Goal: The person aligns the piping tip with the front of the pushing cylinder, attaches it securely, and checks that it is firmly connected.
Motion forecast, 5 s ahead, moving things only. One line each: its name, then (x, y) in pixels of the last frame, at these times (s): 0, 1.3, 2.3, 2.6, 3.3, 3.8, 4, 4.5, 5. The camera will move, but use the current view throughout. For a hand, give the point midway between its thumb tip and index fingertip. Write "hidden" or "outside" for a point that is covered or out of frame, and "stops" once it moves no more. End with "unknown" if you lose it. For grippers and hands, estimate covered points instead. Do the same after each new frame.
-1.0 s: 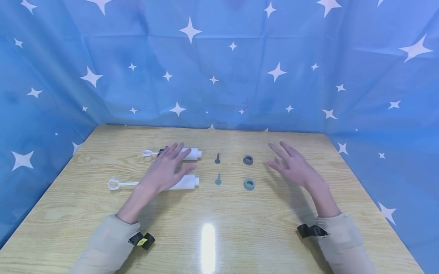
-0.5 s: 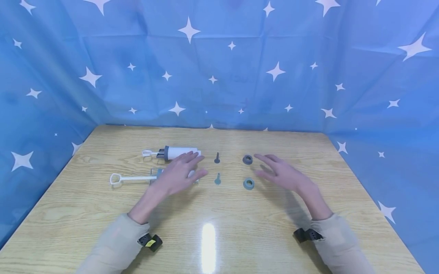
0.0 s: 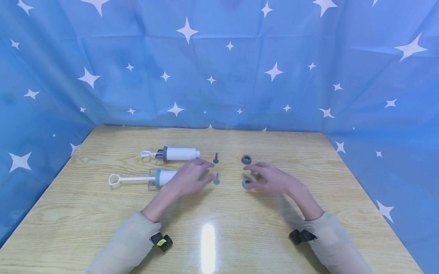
teal piping tip: (217, 180) (217, 175) (221, 168) (222, 168) (229, 166) (235, 164) (237, 164) (239, 171) (239, 171)
teal coupler ring: (247, 184) (245, 177) (233, 164) (231, 166) (231, 165) (230, 165) (230, 165) (227, 170) (227, 171)
left hand: (220, 171) (224, 172) (229, 171) stops
right hand: (251, 177) (250, 178) (241, 167) (239, 169) (238, 168) (238, 168) (237, 168) (234, 173) (234, 173)

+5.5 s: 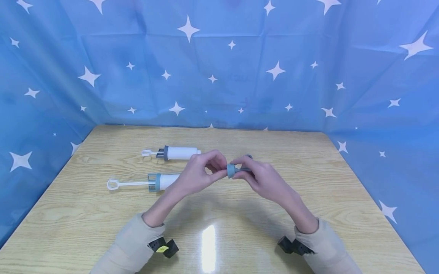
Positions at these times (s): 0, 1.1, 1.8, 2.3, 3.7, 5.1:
white piping syringe with teal collar: (171, 182) (171, 182) (173, 177) (174, 176) (200, 172) (210, 176)
left hand: (232, 171) (206, 170) (193, 177) (191, 175) (217, 172) (227, 177)

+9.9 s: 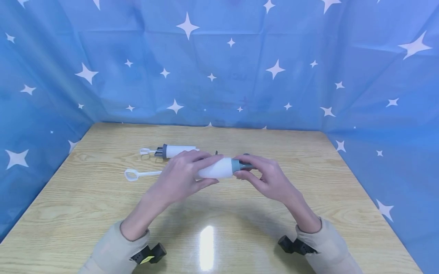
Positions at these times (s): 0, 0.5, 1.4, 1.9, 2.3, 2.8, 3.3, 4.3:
white piping syringe with teal collar: (209, 169) (211, 165) (212, 179) (213, 183) stops
teal piping tip: (246, 166) (247, 163) (243, 179) (242, 183) stops
teal coupler ring: (236, 166) (237, 163) (234, 179) (235, 183) stops
left hand: (225, 171) (213, 168) (213, 181) (214, 185) (215, 185) (215, 177) (214, 166) (219, 155)
right hand: (238, 168) (241, 166) (240, 181) (240, 187) (240, 188) (243, 182) (253, 168) (250, 156)

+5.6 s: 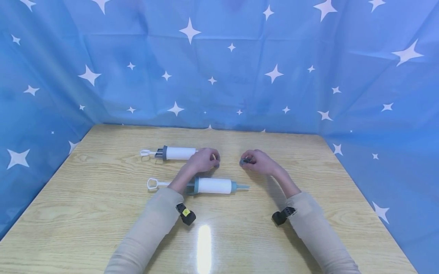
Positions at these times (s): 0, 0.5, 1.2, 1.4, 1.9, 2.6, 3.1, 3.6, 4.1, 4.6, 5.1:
dark gray piping tip: (216, 162) (213, 157) (211, 156) (214, 158) (219, 162) (223, 163) (232, 159) stops
dark gray coupler ring: (244, 161) (243, 159) (236, 153) (233, 154) (229, 158) (225, 161) stops
left hand: (224, 163) (221, 157) (217, 159) (217, 161) (222, 165) (227, 166) (228, 164) (229, 162) (230, 158) (233, 160) (231, 161)
right hand: (248, 162) (248, 159) (242, 155) (239, 156) (234, 161) (230, 164) (230, 163) (231, 162) stops

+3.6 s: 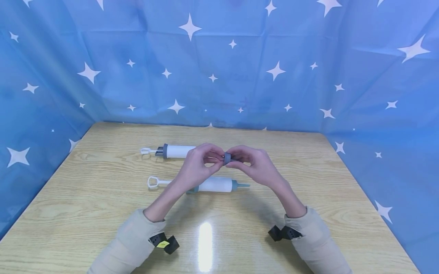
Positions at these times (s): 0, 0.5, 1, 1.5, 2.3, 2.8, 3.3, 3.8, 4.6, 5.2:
white piping syringe with dark gray collar: (176, 151) (176, 151) (176, 151) (176, 151) (176, 151) (176, 151) (176, 151) (175, 154) (179, 148) (194, 147)
dark gray piping tip: (234, 159) (234, 158) (233, 158) (234, 158) (235, 157) (236, 156) (236, 156) (236, 156) (240, 153) (242, 152)
dark gray coupler ring: (227, 158) (228, 158) (226, 157) (226, 158) (229, 157) (230, 157) (230, 156) (231, 156) (234, 154) (237, 152)
left hand: (230, 161) (230, 157) (234, 159) (232, 160) (229, 155) (203, 143) (187, 147) (182, 153) (184, 148) (198, 148)
right hand: (232, 161) (233, 161) (232, 161) (234, 160) (237, 160) (239, 158) (239, 158) (240, 157) (243, 155) (246, 153)

